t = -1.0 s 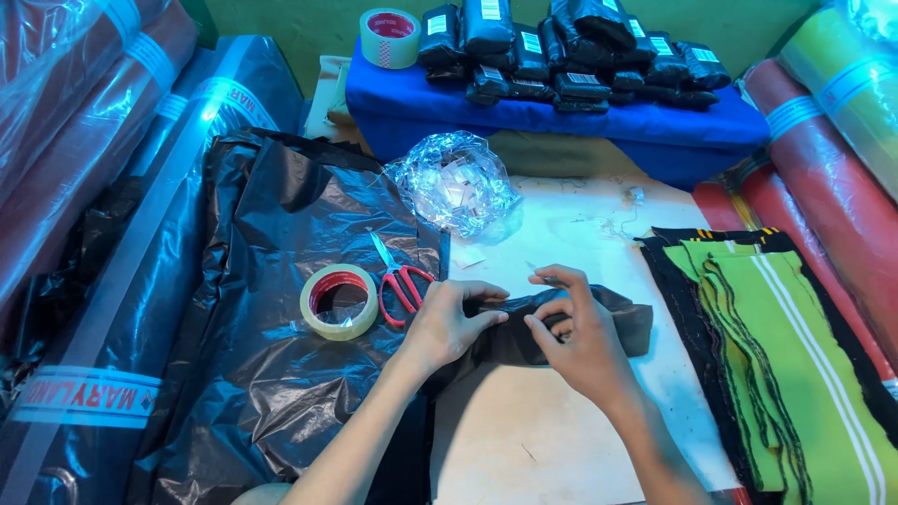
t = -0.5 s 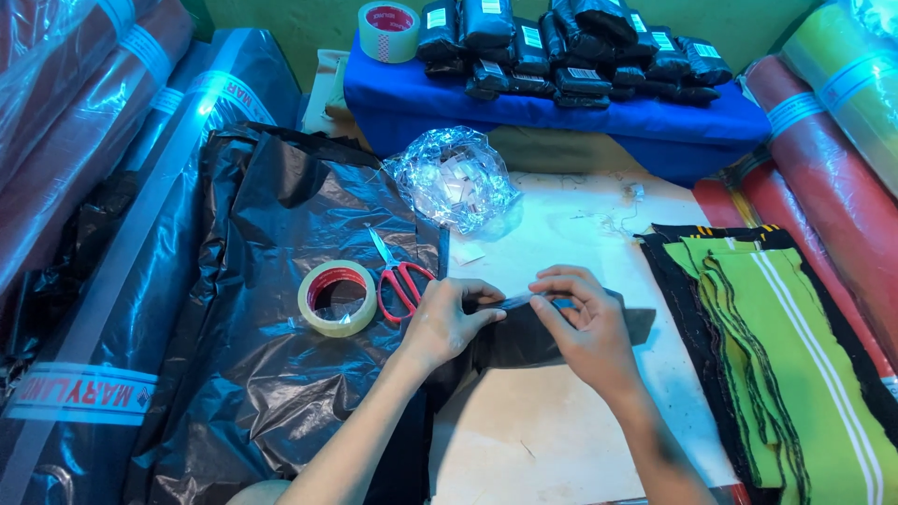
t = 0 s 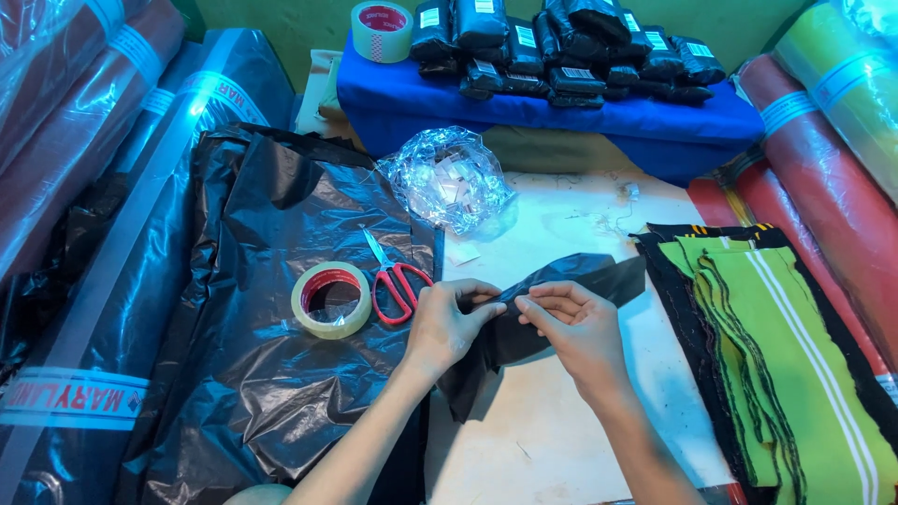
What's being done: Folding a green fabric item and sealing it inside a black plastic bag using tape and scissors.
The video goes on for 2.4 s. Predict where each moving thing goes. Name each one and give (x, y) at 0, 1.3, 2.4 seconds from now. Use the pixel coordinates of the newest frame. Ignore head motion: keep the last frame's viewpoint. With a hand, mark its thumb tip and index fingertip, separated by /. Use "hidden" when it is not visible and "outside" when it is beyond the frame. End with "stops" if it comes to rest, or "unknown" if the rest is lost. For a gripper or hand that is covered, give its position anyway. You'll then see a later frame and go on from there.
left hand: (496, 309)/(501, 293) (505, 308)/(511, 293) (502, 335)/(498, 299)

